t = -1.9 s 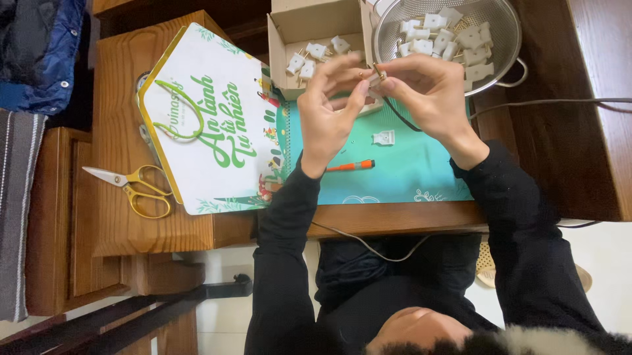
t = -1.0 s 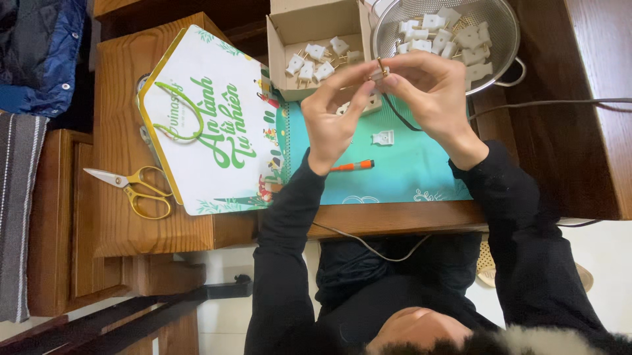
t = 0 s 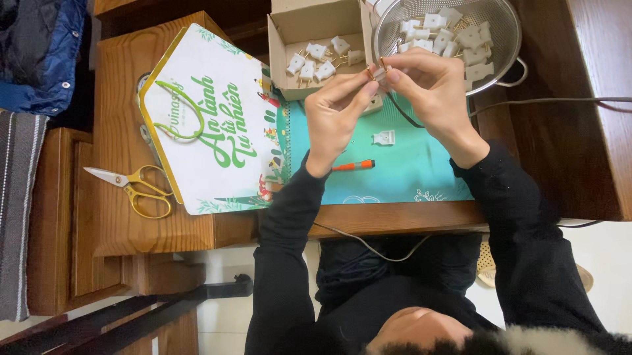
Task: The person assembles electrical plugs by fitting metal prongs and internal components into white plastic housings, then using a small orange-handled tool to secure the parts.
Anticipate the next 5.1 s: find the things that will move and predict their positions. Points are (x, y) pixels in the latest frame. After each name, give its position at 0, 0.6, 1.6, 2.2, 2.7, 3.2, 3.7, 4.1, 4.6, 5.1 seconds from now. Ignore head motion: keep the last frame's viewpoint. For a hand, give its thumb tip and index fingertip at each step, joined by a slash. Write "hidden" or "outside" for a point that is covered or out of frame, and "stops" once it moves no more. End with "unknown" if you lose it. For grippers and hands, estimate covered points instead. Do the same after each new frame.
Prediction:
white plug body with brass prongs and cord: (378, 74) (377, 75) (353, 63) (353, 63) (352, 63) (353, 63) (357, 63) (366, 71) (370, 71) (371, 71)
white plastic plug cover half: (383, 138) (383, 138) hidden hidden hidden hidden (377, 113) (371, 71) (374, 69) (375, 69)
left hand: (375, 86)/(372, 68) (371, 83)/(370, 67) (342, 64)/(341, 52) (342, 64)/(341, 52) (342, 64)/(342, 52) (343, 64)/(342, 53) (347, 67)/(346, 56) (360, 74)/(359, 63) stops
right hand: (386, 70)/(382, 63) (384, 69)/(377, 61) (397, 143)/(382, 137) (389, 136)/(378, 142) (397, 140)/(382, 141) (402, 132)/(393, 144) (380, 131)/(378, 124) (368, 83)/(376, 73) (370, 78)/(378, 68) (374, 75)/(380, 72)

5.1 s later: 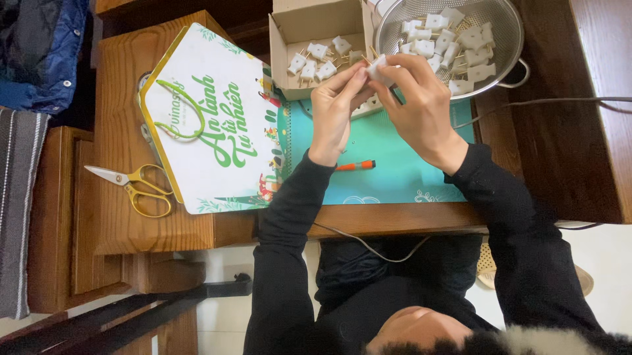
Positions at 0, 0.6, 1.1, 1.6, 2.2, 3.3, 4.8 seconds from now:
white plug body with brass prongs and cord: (373, 71) (369, 73) (377, 80) (383, 93) (387, 91) (387, 101) (378, 90)
white plastic plug cover half: (377, 69) (374, 73) (381, 81) (388, 99) (393, 93) (393, 106) (386, 89)
left hand: (363, 75)/(365, 62) (358, 78)/(363, 72) (371, 94)/(368, 85) (386, 109)/(367, 91) (380, 101)/(379, 85) (392, 126)/(381, 92) (391, 108)/(371, 76)
right hand: (376, 75)/(383, 72) (373, 84)/(380, 74) (382, 90)/(387, 87) (390, 103)/(387, 85) (393, 103)/(380, 97) (392, 110)/(388, 99) (392, 103)/(394, 80)

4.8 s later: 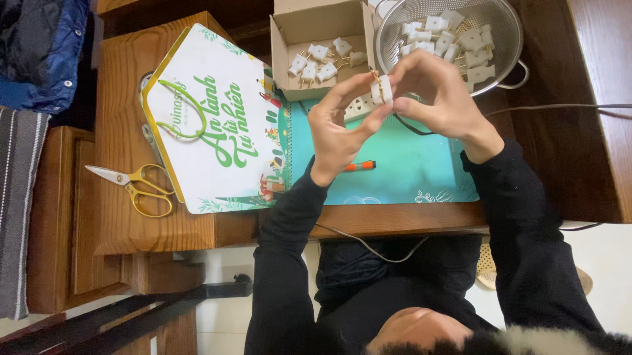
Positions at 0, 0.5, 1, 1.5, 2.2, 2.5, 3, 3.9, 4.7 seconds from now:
white plug body with brass prongs and cord: (377, 91) (397, 99) (401, 102) (399, 101) (396, 100) (398, 100) (394, 97) (389, 93) (396, 99)
white plastic plug cover half: (386, 90) (405, 99) (407, 102) (406, 99) (405, 95) (406, 95) (403, 92) (399, 93) (404, 99)
left hand: (390, 109)/(371, 77) (403, 119)/(398, 85) (409, 123)/(403, 83) (407, 121)/(401, 82) (402, 105)/(392, 86) (406, 116)/(393, 82) (402, 115)/(391, 79) (394, 105)/(390, 76) (395, 108)/(393, 83)
right hand: (392, 104)/(394, 82) (411, 92)/(406, 89) (408, 103)/(411, 103) (401, 97)/(413, 100) (410, 104)/(417, 98) (412, 103)/(412, 102) (418, 116)/(404, 95) (397, 104)/(403, 80) (404, 107)/(410, 105)

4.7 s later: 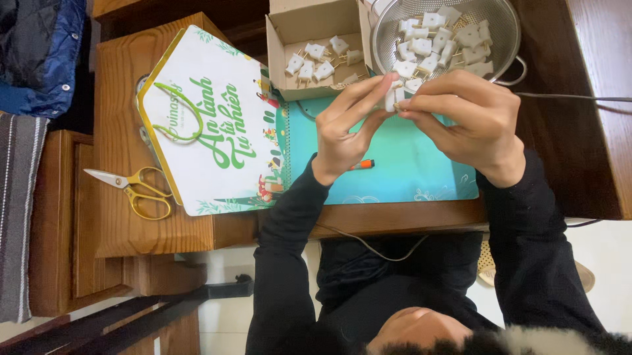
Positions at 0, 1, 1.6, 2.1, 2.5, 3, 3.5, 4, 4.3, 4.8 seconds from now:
white plastic plug cover half: (399, 97) (398, 102) (401, 101) (396, 103) (402, 106) (400, 109) (400, 103) (402, 109) (400, 108) (389, 110)
left hand: (391, 106)/(388, 81) (393, 112)/(388, 89) (396, 112)/(393, 87) (389, 113)/(389, 85) (388, 116)/(392, 93) (384, 110)/(389, 98) (386, 109)/(387, 90) (393, 114)/(402, 93) (392, 112)/(398, 92) (391, 110)/(392, 95)
right hand: (400, 105)/(405, 103) (398, 114)/(405, 107) (399, 108)/(402, 104) (403, 116)/(410, 94) (398, 115)/(394, 81) (390, 118)/(404, 92) (411, 113)/(414, 78) (405, 95)/(410, 95) (403, 92)/(412, 93) (396, 105)/(405, 99)

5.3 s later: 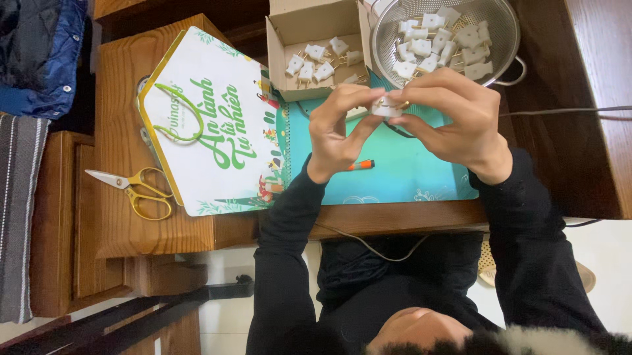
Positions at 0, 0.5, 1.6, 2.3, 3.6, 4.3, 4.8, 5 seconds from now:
white plug body with brass prongs and cord: (386, 104) (386, 107) (382, 91) (387, 77) (375, 77) (378, 75) stops
white plastic plug cover half: (386, 111) (386, 114) (386, 98) (390, 82) (382, 77) (383, 77) (384, 80) (387, 80)
left hand: (382, 112)/(379, 94) (384, 115)/(381, 101) (386, 104)/(379, 82) (384, 100)/(379, 73) (375, 95)/(375, 76) (372, 92)/(375, 68) (370, 91)/(375, 74) (374, 92)/(382, 79)
right hand: (387, 115)/(396, 95) (387, 117)/(398, 104) (389, 93)/(389, 80) (390, 77)/(396, 66) (381, 89)/(386, 64) (376, 86)/(388, 61) (372, 89)/(389, 60) (377, 90)/(391, 66)

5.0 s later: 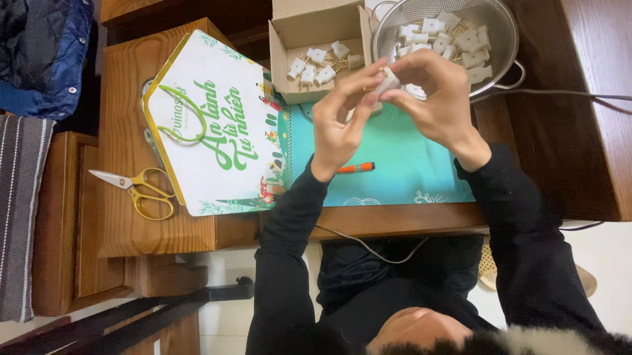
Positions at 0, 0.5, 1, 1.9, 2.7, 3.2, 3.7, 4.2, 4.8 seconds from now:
white plug body with brass prongs and cord: (383, 80) (385, 88) (382, 93) (393, 108) (380, 83) (390, 96) (370, 83) stops
white plastic plug cover half: (388, 83) (391, 94) (388, 98) (397, 116) (385, 86) (396, 93) (376, 82) (379, 86) (377, 88)
left hand: (374, 94)/(383, 82) (367, 101)/(370, 96) (367, 102)/(369, 96) (386, 120)/(384, 107) (374, 95)/(377, 75) (391, 111)/(387, 88) (375, 98)/(368, 77) (372, 101)/(372, 82) (374, 105)/(365, 92)
right hand: (377, 93)/(392, 69) (381, 103)/(383, 73) (380, 105)/(379, 85) (390, 114)/(388, 103) (386, 89)/(383, 83) (399, 89)/(391, 72) (378, 96)/(380, 82) (383, 100)/(386, 84) (381, 98)/(386, 89)

